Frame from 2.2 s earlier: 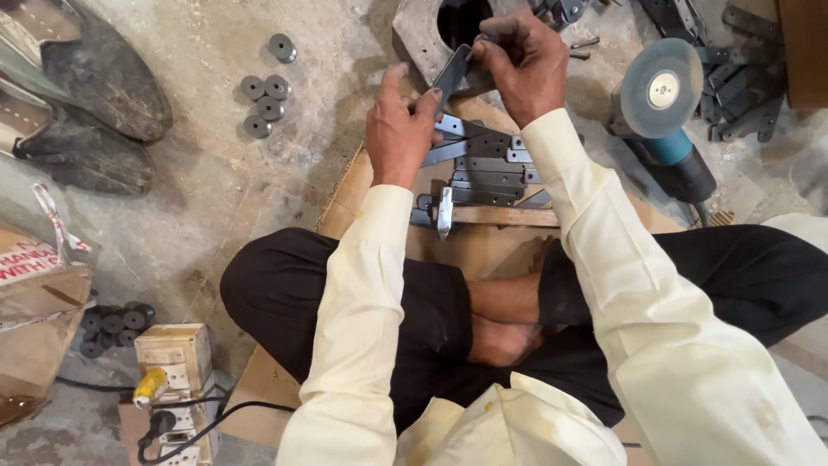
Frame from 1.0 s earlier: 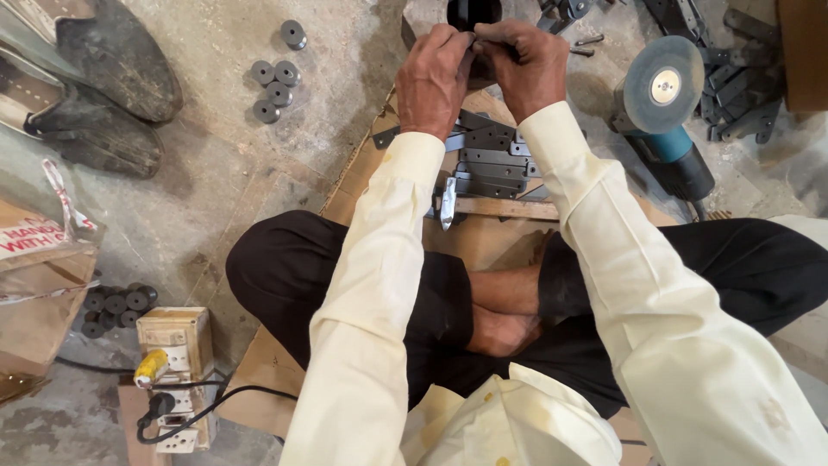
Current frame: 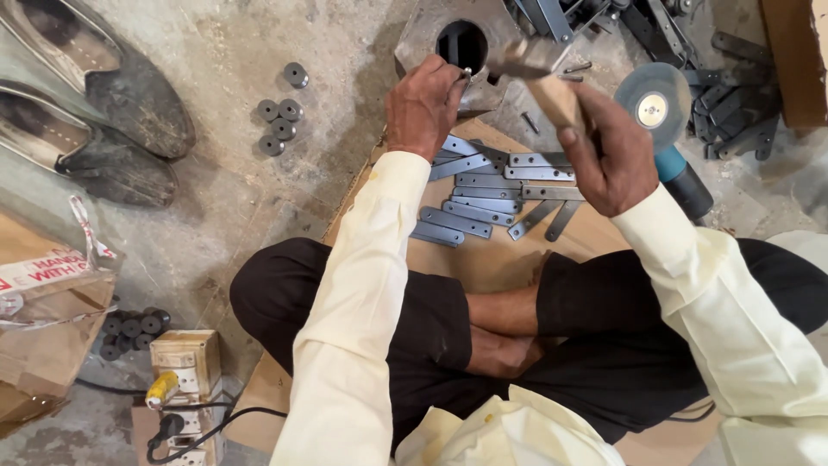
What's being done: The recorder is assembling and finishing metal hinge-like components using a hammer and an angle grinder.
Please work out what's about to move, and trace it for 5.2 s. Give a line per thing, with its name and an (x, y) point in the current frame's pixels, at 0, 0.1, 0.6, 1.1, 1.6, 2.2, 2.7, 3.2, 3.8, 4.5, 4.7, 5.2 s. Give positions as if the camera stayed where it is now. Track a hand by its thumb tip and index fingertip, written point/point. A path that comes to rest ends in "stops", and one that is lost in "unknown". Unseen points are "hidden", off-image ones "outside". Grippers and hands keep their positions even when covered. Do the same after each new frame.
wooden-handled hammer: (559, 104) (552, 93) (519, 94) (514, 94) (518, 98) (559, 50) (682, 62) (674, 122) (514, 115) (736, 129) (512, 120) (528, 114)
left hand: (461, 80)/(457, 77) (458, 81)/(455, 77) (457, 81)/(450, 81) (460, 76)/(453, 70) (439, 110)/(442, 141) (437, 101)/(438, 135) (436, 103)/(437, 140) (439, 99)/(441, 137) (437, 100)/(439, 132) stops
right hand: (564, 133)/(568, 94) (554, 115)/(559, 71) (534, 112)/(538, 65) (521, 125)/(523, 69) (523, 121)/(529, 62) (555, 102)/(585, 32) (568, 103)/(600, 34) (586, 125)/(603, 97) (519, 151)/(538, 134) (637, 130)/(631, 105) (520, 165)/(542, 159) (527, 154)/(554, 155)

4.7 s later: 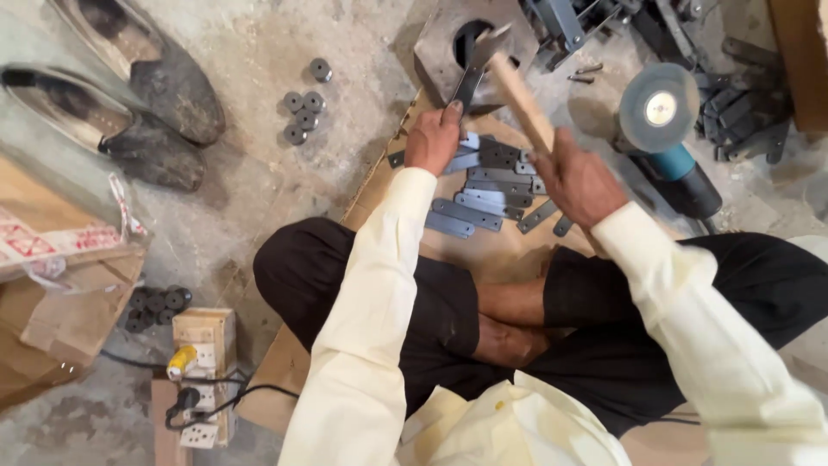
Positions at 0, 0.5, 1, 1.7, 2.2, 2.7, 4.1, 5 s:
wooden-handled hammer: (528, 110) (543, 102) (519, 167) (505, 197) stops
flat metal strip with holes: (463, 93) (461, 90) (392, 44) (391, 30) (399, 64) (466, 88) (461, 119) (459, 112)
small metal rivet pin: (472, 68) (471, 68) (447, 47) outside (416, 9) (495, 63) (480, 91) (474, 82)
round metal spacer: (295, 133) (295, 133) (295, 133) (284, 140) (380, 109) (516, 65) (480, 91) (471, 85)
left hand: (456, 102)/(457, 132) (452, 103)/(454, 130) (380, 28)/(411, 34) (393, 55)/(409, 44) (377, 30)/(412, 79) (461, 65)/(470, 115) (458, 107)/(470, 136) (456, 113)/(463, 133)
right hand: (536, 157)/(558, 152) (543, 145)/(570, 147) (555, 188)/(555, 158) (317, 150)/(280, 123) (452, 111)/(450, 99) (539, 68)/(527, 49) (476, 102)/(492, 82) (555, 102)/(554, 97)

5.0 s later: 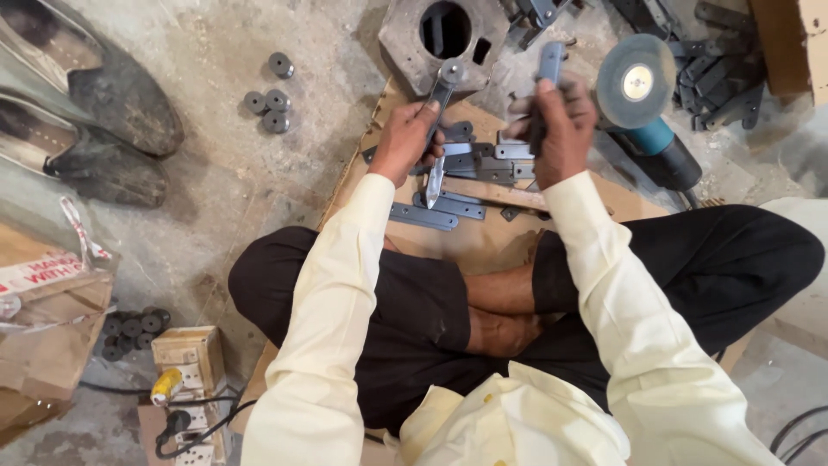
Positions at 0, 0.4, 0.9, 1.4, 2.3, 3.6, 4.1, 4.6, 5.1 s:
wooden-handled hammer: (497, 194) (497, 194) (497, 194) (497, 194) (497, 194) (543, 68) (516, 83) (533, 197) (548, 196)
flat metal strip with holes: (547, 84) (478, 103) (462, 104) (455, 112) (438, 92) (441, 89) (441, 91) (428, 89) (440, 83)
left hand: (436, 103)/(444, 124) (433, 104)/(443, 122) (437, 103)/(446, 122) (435, 104)/(444, 123) (436, 105)/(436, 129) (437, 106)/(431, 138) (437, 104)/(436, 137) (409, 80)/(416, 118) (421, 80)/(428, 119)
right hand: (540, 89)/(538, 83) (490, 89)/(481, 95) (467, 92)/(467, 98) (457, 93)/(459, 103) (450, 88)/(451, 106) (534, 79)/(551, 21) (507, 102)/(517, 51) (527, 204)/(533, 186) (652, 164)/(656, 121)

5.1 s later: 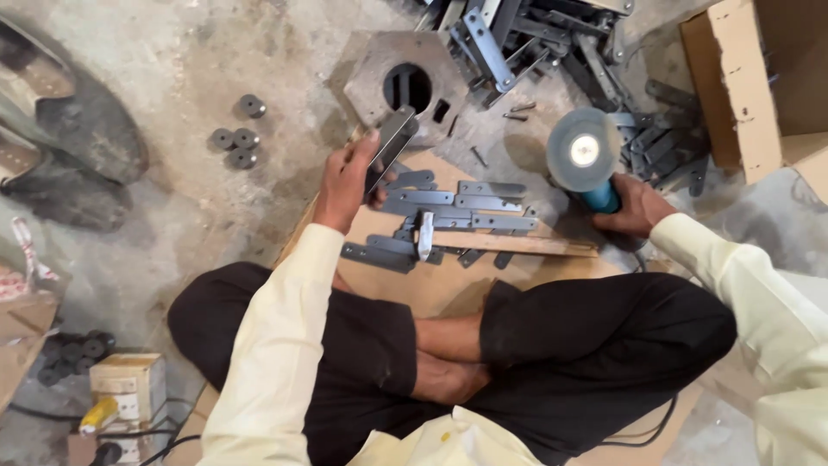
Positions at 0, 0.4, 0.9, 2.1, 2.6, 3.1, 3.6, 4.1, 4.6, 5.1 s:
teal angle grinder: (598, 193) (600, 185) (592, 168) (525, 148) (509, 155) (508, 150) (506, 153) (509, 145) (504, 156) (531, 138)
flat metal strip with holes: (393, 149) (403, 165) hidden hidden hidden hidden hidden hidden hidden hidden
flat metal strip with holes: (388, 136) (405, 149) (405, 146) (406, 145) (403, 146) (404, 147) (402, 144) (405, 146) (402, 147) (408, 142)
left hand: (368, 132)/(377, 167) (385, 151)/(396, 171) (387, 158)/(396, 171) (385, 149)/(385, 157) stops
right hand: (594, 221)/(599, 180) (625, 158)/(567, 194) (591, 183)/(564, 165) (510, 178)/(547, 136) (498, 186)/(531, 141) (499, 182)/(533, 146) (498, 185)/(534, 148) (499, 179)/(533, 137) (497, 190)/(526, 138) (520, 167)/(560, 138)

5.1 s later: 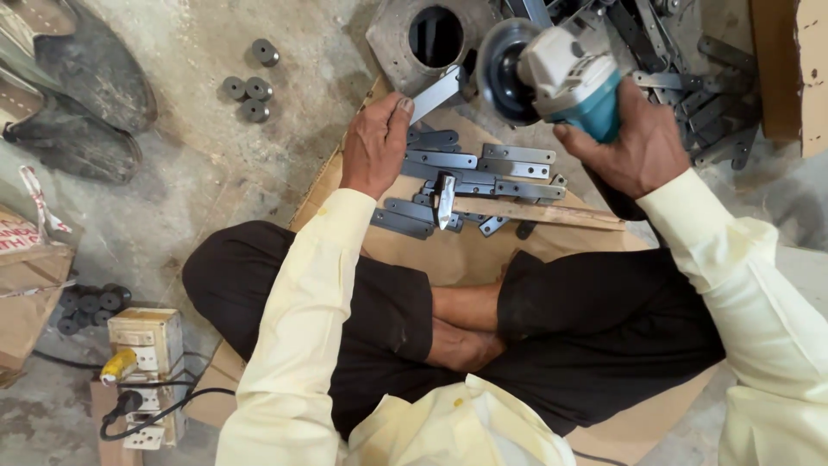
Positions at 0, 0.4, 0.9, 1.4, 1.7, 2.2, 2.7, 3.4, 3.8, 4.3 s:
wooden-handled hammer: (517, 210) (517, 210) (517, 210) (517, 210) (517, 210) (517, 210) (526, 203) (529, 124) (619, 132) (537, 122)
teal angle grinder: (582, 96) (560, 111) (679, 133) (649, 170) (657, 166) (661, 174) stops
right hand: (561, 130)/(612, 95) (540, 149)/(584, 103) (694, 125)/(653, 121) (695, 140)/(618, 164) (636, 198)/(649, 172) (647, 207)/(667, 164) (518, 221)/(525, 191) (548, 159)/(560, 138) (567, 158)/(565, 138) (537, 150)/(557, 135)

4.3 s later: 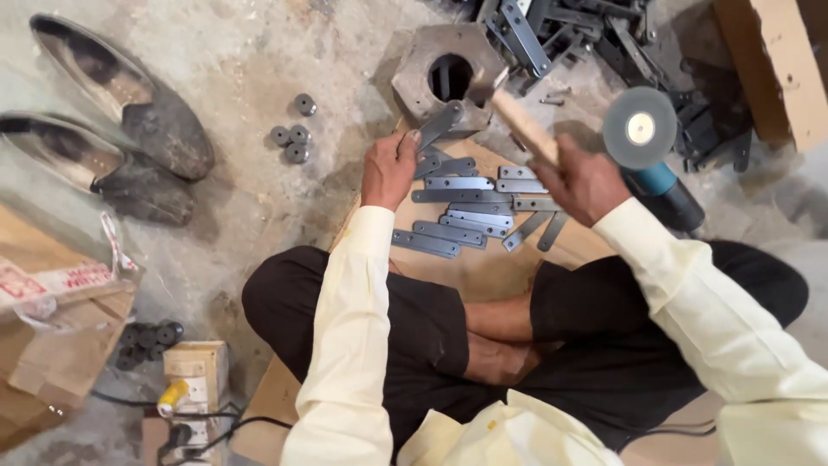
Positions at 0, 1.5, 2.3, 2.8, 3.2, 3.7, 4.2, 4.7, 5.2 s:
wooden-handled hammer: (533, 136) (527, 137) (533, 140) (514, 213) (512, 228) stops
flat metal strip with holes: hidden hidden hidden (432, 111) (499, 161) hidden hidden hidden hidden
flat metal strip with holes: (437, 126) (438, 129) (441, 128) (422, 107) (490, 143) hidden hidden hidden hidden
flat metal strip with holes: hidden hidden hidden hidden hidden (468, 176) (441, 176) (445, 181) (484, 164)
small metal rivet pin: hidden hidden hidden hidden hidden hidden hidden (398, 95) (457, 135)
left hand: (412, 137)/(412, 150) (412, 141)/(412, 156) (417, 139)/(414, 156) (402, 126)/(418, 148) (466, 153)/(472, 183) (451, 151)/(448, 141) (364, 75)/(378, 75) (398, 92)/(408, 99) (446, 140)/(445, 151)
right hand: (537, 163)/(553, 150) (535, 174)/(555, 161) (531, 178)/(549, 168) (527, 231)/(529, 201) (524, 142)/(516, 124) (574, 9)/(545, 21) (473, 196)/(469, 179) (479, 202)/(477, 180) (499, 195)/(495, 189)

